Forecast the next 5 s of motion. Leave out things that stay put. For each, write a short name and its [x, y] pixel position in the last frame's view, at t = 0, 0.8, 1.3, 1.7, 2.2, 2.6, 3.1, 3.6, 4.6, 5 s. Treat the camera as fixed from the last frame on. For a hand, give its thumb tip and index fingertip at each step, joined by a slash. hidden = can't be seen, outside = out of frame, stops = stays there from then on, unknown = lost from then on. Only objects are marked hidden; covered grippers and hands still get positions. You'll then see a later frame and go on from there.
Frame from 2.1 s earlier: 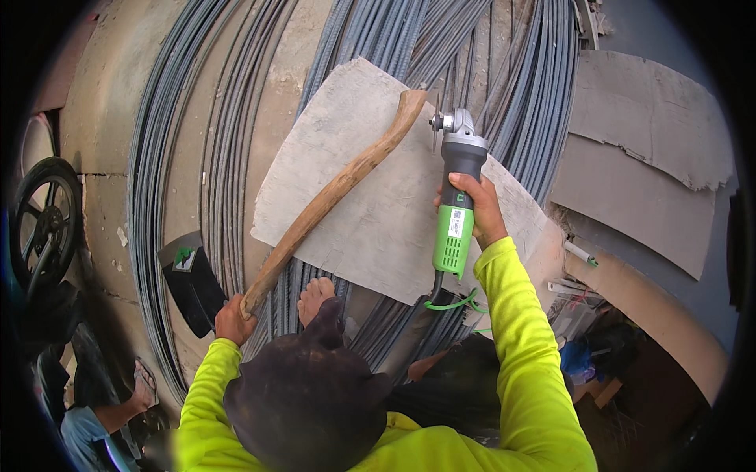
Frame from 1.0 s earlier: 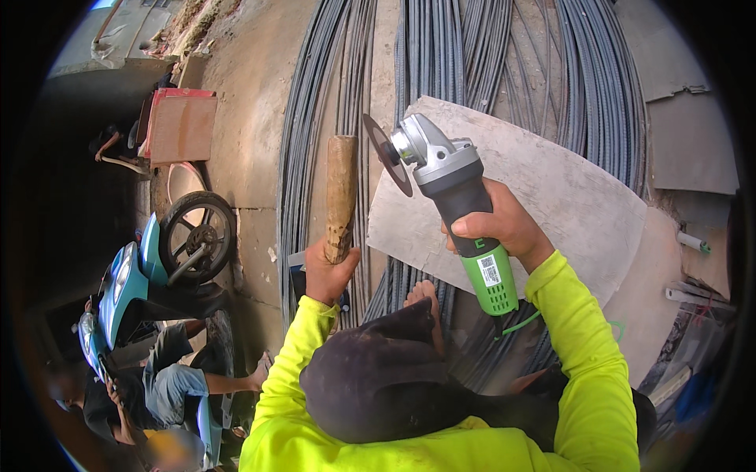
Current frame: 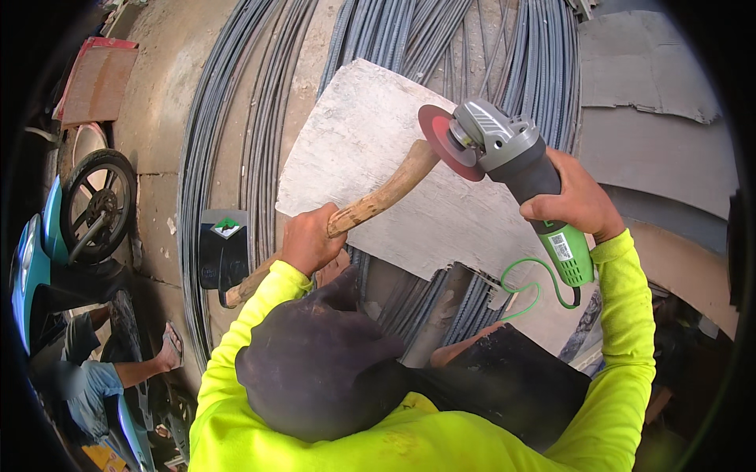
hoe with wooden handle: [337, 224] [364, 228] [368, 228] [185, 211] [166, 249] [159, 228] [305, 200] [320, 211] [330, 210] [329, 210]
green and gray angle grinder: [528, 177] [535, 202] [545, 214] [558, 212] [560, 225] [555, 246] [527, 220] [433, 210] [443, 204] [435, 205]
left hand: [346, 224]/[334, 223] [366, 232]/[357, 225] [369, 228]/[360, 220] [199, 210]/[194, 213] [208, 263]/[199, 265] [172, 285]/[155, 271] [271, 257]/[265, 253] [285, 259]/[283, 254] [293, 255]/[295, 249] [294, 255]/[293, 251]
right hand: [528, 211]/[520, 172] [527, 228]/[535, 192] [535, 230]/[552, 201] [548, 229]/[559, 202] [551, 240]/[558, 216] [541, 257]/[549, 230] [510, 239]/[533, 210] [430, 226]/[453, 199] stops

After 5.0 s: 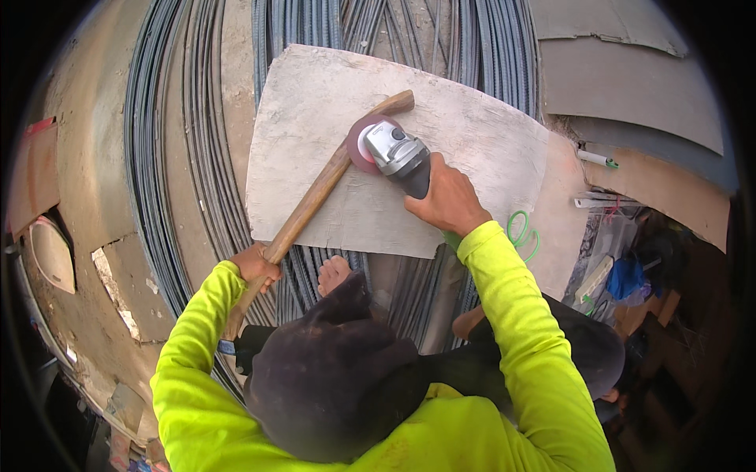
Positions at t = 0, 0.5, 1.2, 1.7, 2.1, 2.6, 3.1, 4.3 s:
green and gray angle grinder: [415, 177] [447, 139] [434, 151] [411, 170] [450, 134] [467, 147] [472, 131] [462, 122]
left hand: [279, 275]/[277, 270] [284, 280]/[280, 276] [287, 286]/[279, 284] [271, 272]/[263, 257] [267, 272]/[260, 261] [265, 272]/[258, 268] [265, 281]/[261, 275] [275, 287]/[269, 283]
right hand: [414, 195]/[434, 166] [447, 166]/[463, 139] [446, 173]/[458, 142] [418, 192]/[434, 161] [441, 158]/[463, 135] [454, 167]/[479, 146] [461, 149]/[483, 129] [462, 145]/[477, 119]

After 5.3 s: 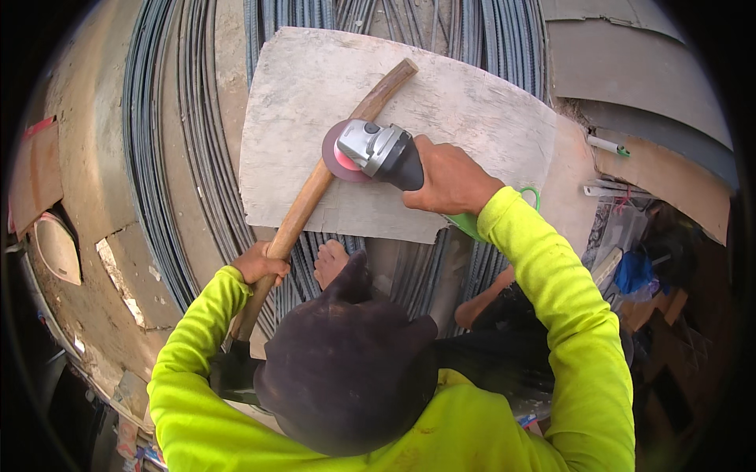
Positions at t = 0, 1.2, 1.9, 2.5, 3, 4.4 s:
hoe with wooden handle: [302, 206] [316, 215] [318, 222] [169, 132] outside [272, 223]
green and gray angle grinder: [404, 165] [431, 154] [428, 163] [555, 95] [586, 119] [334, 187]
left hand: [289, 268]/[286, 266] [316, 274]/[309, 277] [323, 279]/[318, 279] [206, 153]/[198, 154] unknown
right hand: [416, 187]/[429, 153] [429, 184]/[442, 153] [435, 186]/[442, 154] [539, 107]/[542, 86] [578, 124]/[577, 94] [346, 202]/[349, 163]

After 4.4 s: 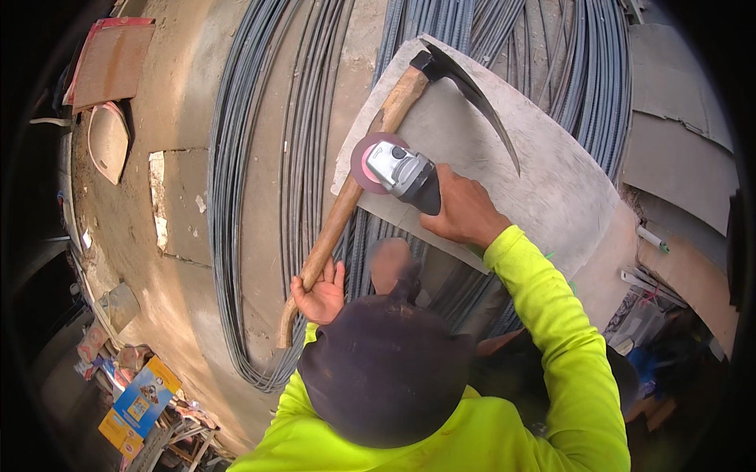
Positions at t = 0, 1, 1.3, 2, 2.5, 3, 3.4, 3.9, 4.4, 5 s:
hoe with wooden handle: [345, 203] [371, 191] [365, 181] [360, 180] [367, 173] [369, 173] [371, 175] [379, 146] [376, 171] [362, 195]
green and gray angle grinder: [423, 191] [438, 182] [441, 158] [437, 162] [450, 143] [455, 131] [448, 139] [428, 191] [444, 137] [434, 180]
left hand: [292, 275]/[307, 257] [337, 277]/[327, 274] [329, 284]/[320, 275] [325, 288]/[317, 278] [337, 299]/[329, 294] [339, 297]/[330, 292] [343, 297]/[334, 291] [344, 294]/[336, 278] [347, 290]/[340, 276] [344, 281]/[338, 271]
right hand: [429, 209]/[443, 176] [436, 196]/[458, 165] [435, 178]/[460, 148] [440, 184]/[460, 150] [450, 166]/[466, 137] [453, 159]/[469, 126] [454, 166]/[466, 135] [441, 210]/[447, 173] [451, 171]/[461, 135] [443, 197]/[449, 164]

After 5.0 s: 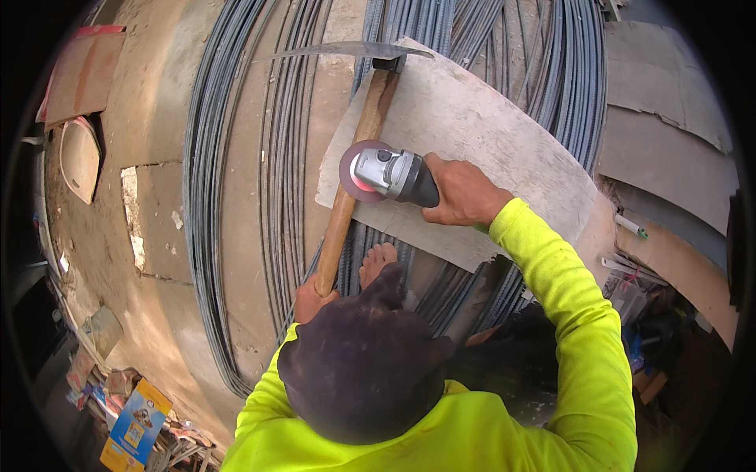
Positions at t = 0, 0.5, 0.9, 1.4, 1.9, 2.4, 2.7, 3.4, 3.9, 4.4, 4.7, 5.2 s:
hoe with wooden handle: [345, 201] [354, 199] [360, 192] [356, 185] [358, 150] [343, 188] [353, 177] [357, 166] [395, 133] [428, 150] [428, 147] [428, 142]
green and gray angle grinder: [421, 184] [419, 173] [425, 153] [427, 162] [407, 197] [423, 180] [453, 187] [475, 159] [531, 181] [544, 164] [547, 148] [543, 147]
left hand: [333, 289]/[325, 280] [339, 289]/[332, 280] [343, 288]/[332, 279] [339, 291]/[331, 280] [332, 294]/[326, 288] [339, 291]/[332, 286] [342, 288]/[333, 278] [335, 297]/[329, 276] [347, 299]/[344, 283] [364, 279]/[362, 265] [360, 280]/[355, 269] [356, 277]/[355, 266]
right hand: [430, 201]/[435, 167] [433, 198]/[438, 162] [434, 186]/[442, 150] [437, 188]/[443, 154] [423, 213]/[424, 176] [431, 206]/[436, 170] [460, 208]/[459, 168] [481, 184]/[483, 148] [522, 209]/[527, 156] [536, 191]/[548, 162] [537, 181]/[549, 156] [538, 176]/[548, 152]

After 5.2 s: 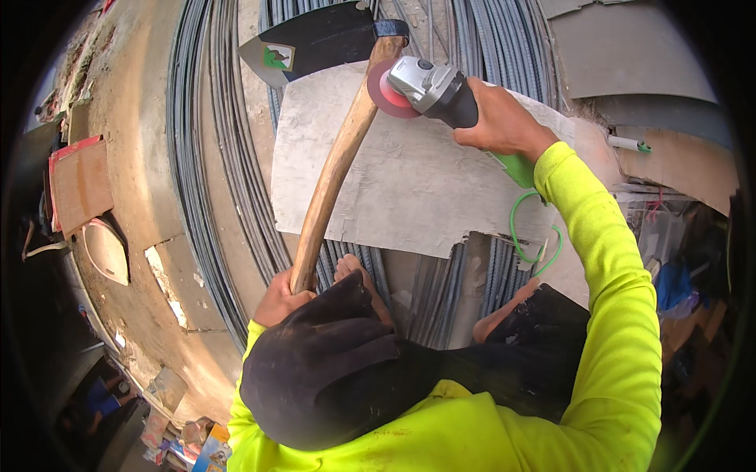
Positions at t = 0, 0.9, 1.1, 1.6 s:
hoe with wooden handle: [341, 153] [336, 150] [339, 139] [366, 151]
green and gray angle grinder: [456, 103] [452, 110] [413, 197] [563, 158]
left hand: [312, 296]/[311, 286] [309, 294]/[309, 282] [308, 297]/[309, 283] [359, 213]/[347, 195]
right hand: [461, 135]/[467, 104] [450, 143]/[461, 109] [423, 213]/[422, 169] [554, 186]/[564, 149]

